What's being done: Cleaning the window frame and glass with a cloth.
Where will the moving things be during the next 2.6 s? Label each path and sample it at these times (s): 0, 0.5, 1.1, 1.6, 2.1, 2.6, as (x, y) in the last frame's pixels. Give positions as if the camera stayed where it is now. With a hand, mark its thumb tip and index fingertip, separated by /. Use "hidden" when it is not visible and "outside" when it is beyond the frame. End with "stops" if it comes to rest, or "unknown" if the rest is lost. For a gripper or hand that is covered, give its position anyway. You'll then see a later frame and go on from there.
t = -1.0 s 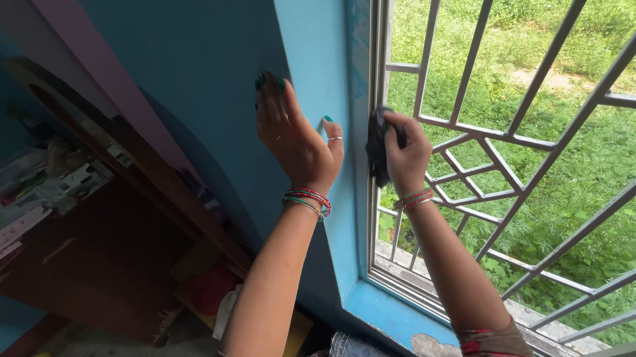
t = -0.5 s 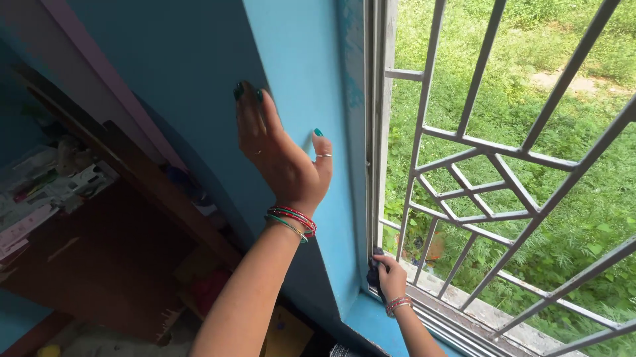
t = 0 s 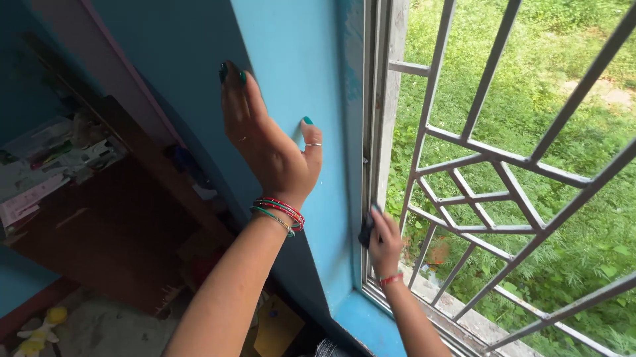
dark cleaning cloth: (367, 230) (365, 225) (366, 275) (371, 195) (357, 230) (383, 297)
right hand: (377, 226)/(375, 209) (378, 211)/(377, 200) (370, 281)/(365, 267) (400, 182)/(397, 162) (355, 237)/(367, 215) (388, 296)/(405, 272)

